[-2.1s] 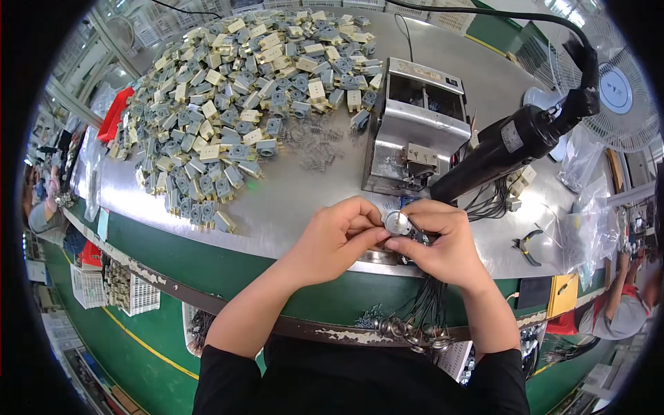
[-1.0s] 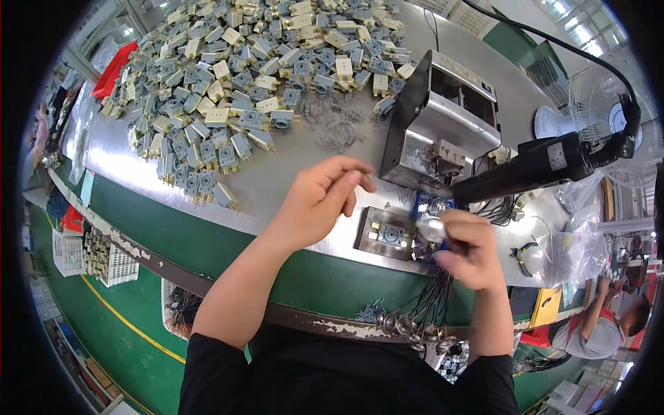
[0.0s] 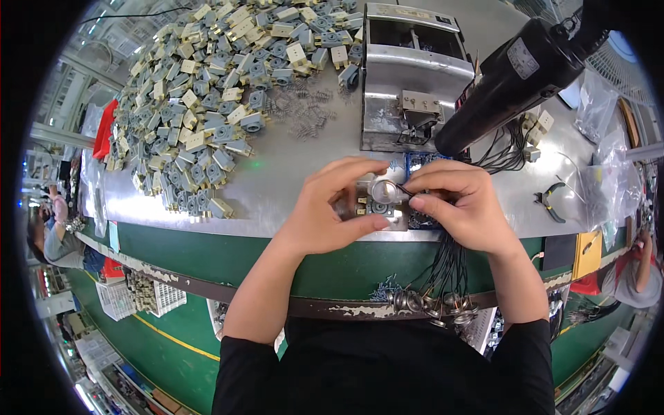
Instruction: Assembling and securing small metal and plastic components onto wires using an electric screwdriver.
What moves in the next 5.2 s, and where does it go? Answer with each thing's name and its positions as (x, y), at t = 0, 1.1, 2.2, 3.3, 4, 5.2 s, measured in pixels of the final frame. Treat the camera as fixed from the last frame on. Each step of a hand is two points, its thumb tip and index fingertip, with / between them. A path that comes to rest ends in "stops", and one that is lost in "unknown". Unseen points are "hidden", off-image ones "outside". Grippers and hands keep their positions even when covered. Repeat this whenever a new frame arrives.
black electric screwdriver: (510, 83) (510, 83) (510, 83) (510, 83) (512, 90) (489, 38)
round metal cap with black wire: (385, 190) (384, 208) (382, 207) (385, 204) (383, 205) (381, 209)
left hand: (382, 213)/(384, 180) (383, 222)/(387, 196) (385, 219)/(387, 197) (387, 220)/(384, 197) (385, 217)/(390, 199) (385, 221)/(392, 201)
right hand: (414, 205)/(407, 189) (407, 210)/(402, 203) (417, 194)/(411, 185) (405, 196)/(396, 180) (575, 95)/(525, 49) (577, 46)/(464, 2)

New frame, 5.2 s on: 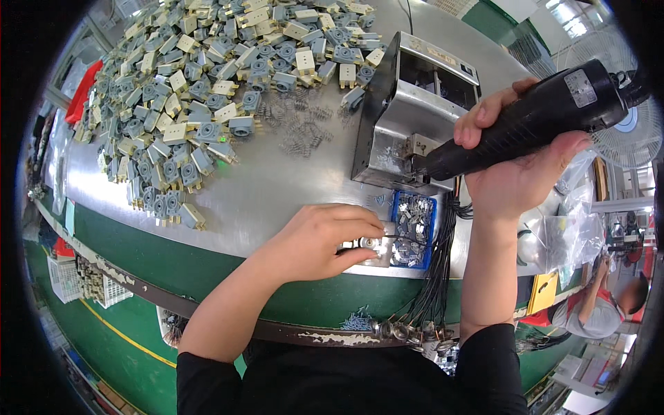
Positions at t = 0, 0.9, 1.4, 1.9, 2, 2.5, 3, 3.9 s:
black electric screwdriver: (529, 119) (502, 201) (493, 228) (487, 236) (516, 210) (535, 120) (528, 115) (474, 188)
right hand: (597, 149)/(507, 68) (578, 253)/(472, 117) (556, 310)/(457, 170) (537, 303)/(432, 166) (608, 282)/(515, 109) (605, 150)/(517, 66) (599, 146)/(504, 68) (546, 253)/(424, 101)

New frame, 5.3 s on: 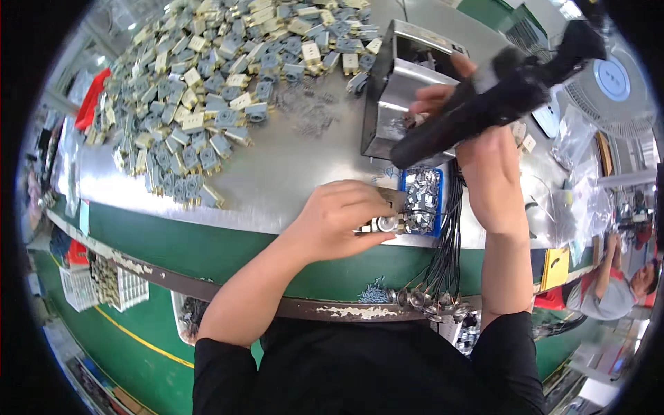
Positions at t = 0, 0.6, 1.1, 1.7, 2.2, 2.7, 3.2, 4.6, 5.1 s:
black electric screwdriver: (479, 109) (513, 114) stops
gray and cream plastic switch housing: (375, 225) (375, 224) (375, 221) (518, 130) hidden hidden hidden hidden hidden
round metal cap with black wire: hidden hidden hidden hidden hidden (503, 292) (473, 304) (372, 237) (384, 213)
left hand: (387, 229)/(390, 212) (385, 229)/(386, 212) (386, 230)/(378, 211) (406, 317)/(415, 291) (413, 313)/(429, 295) (415, 298)/(429, 281) (458, 316)/(475, 282) (362, 220)/(367, 234) (381, 216)/(388, 213)
right hand: (494, 125)/(455, 66) (399, 243)/(397, 210) (393, 234)/(402, 210) (513, 123)/(517, 132) (461, 216)/(463, 224) (474, 214)/(474, 230) (474, 252)/(469, 259) (398, 240)/(395, 230) (417, 226)/(416, 215)

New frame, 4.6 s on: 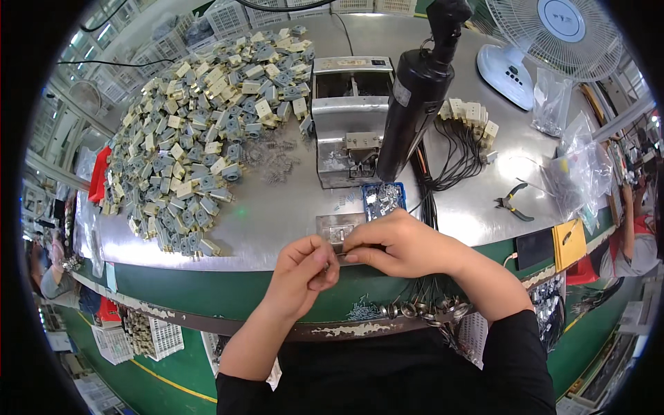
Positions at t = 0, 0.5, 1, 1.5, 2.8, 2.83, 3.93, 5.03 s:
round metal cap with black wire: (330, 259) (340, 237) (354, 255) (348, 266) (349, 260) (348, 257) (387, 239) (450, 223)
gray and cream plastic switch housing: (210, 247) (210, 247) (210, 247) (210, 247) (210, 247) (210, 247) (217, 249) (342, 239)
left hand: (317, 246)/(328, 257) (339, 239)/(350, 235) (349, 262)/(365, 243) (355, 290)/(341, 260) (349, 259)/(363, 254) (352, 258)/(362, 249) (216, 257)/(213, 239) (349, 246)/(348, 232)
right hand: (353, 258)/(351, 249) (369, 242)/(362, 232) (373, 248)/(374, 245) (360, 263)/(365, 258) (378, 262)/(357, 250) (377, 261)/(355, 247) (412, 226)/(405, 220) (416, 203)/(421, 198)

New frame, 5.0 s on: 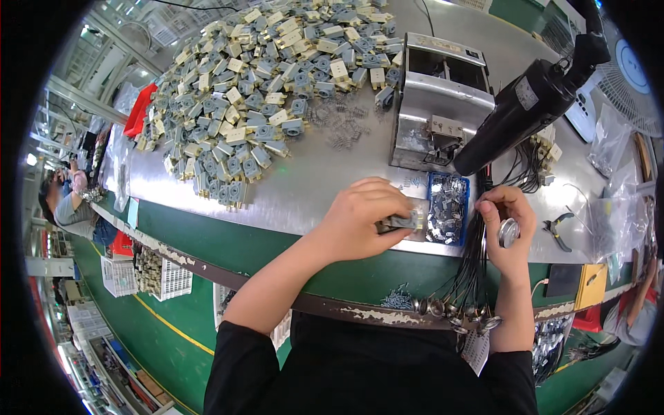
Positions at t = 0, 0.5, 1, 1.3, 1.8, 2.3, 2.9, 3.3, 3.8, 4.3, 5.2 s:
round metal cap with black wire: (508, 232) (492, 245) (487, 244) (488, 251) (464, 210) (402, 201) (407, 219) stops
left hand: (404, 230)/(409, 216) (400, 220)/(406, 208) (405, 187)/(405, 178) (400, 196)/(412, 188) (404, 226)/(403, 213) (404, 223)/(405, 193) (406, 230)/(409, 208) stops
right hand: (481, 203)/(487, 200) (476, 205)/(481, 200) (476, 215)/(475, 209) (479, 240)/(474, 232) (481, 223)/(468, 227) (431, 216)/(423, 203) (431, 217)/(427, 209) (430, 221)/(428, 214) (437, 211)/(425, 197) (427, 210)/(422, 205) (444, 211)/(456, 198)

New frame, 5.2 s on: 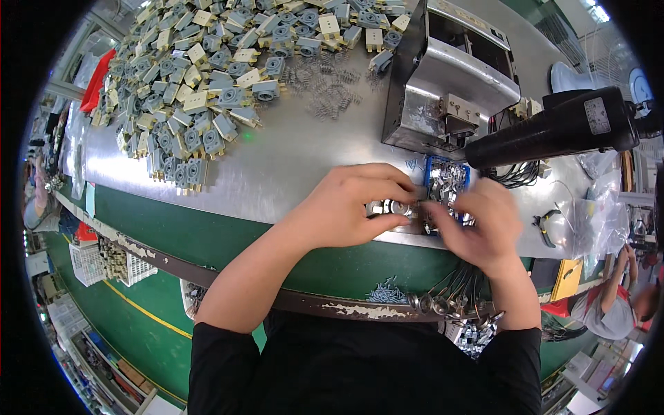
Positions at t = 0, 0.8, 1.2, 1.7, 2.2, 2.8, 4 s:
black electric screwdriver: (555, 132) (569, 97) (567, 90) (556, 125) (534, 175) (528, 207) (572, 92)
right hand: (449, 206)/(468, 196) (638, 137)/(550, 36) (633, 131)/(544, 33) (639, 167)/(515, 39) (600, 246)/(491, 81) (562, 312)/(496, 154) (628, 137)/(543, 40)

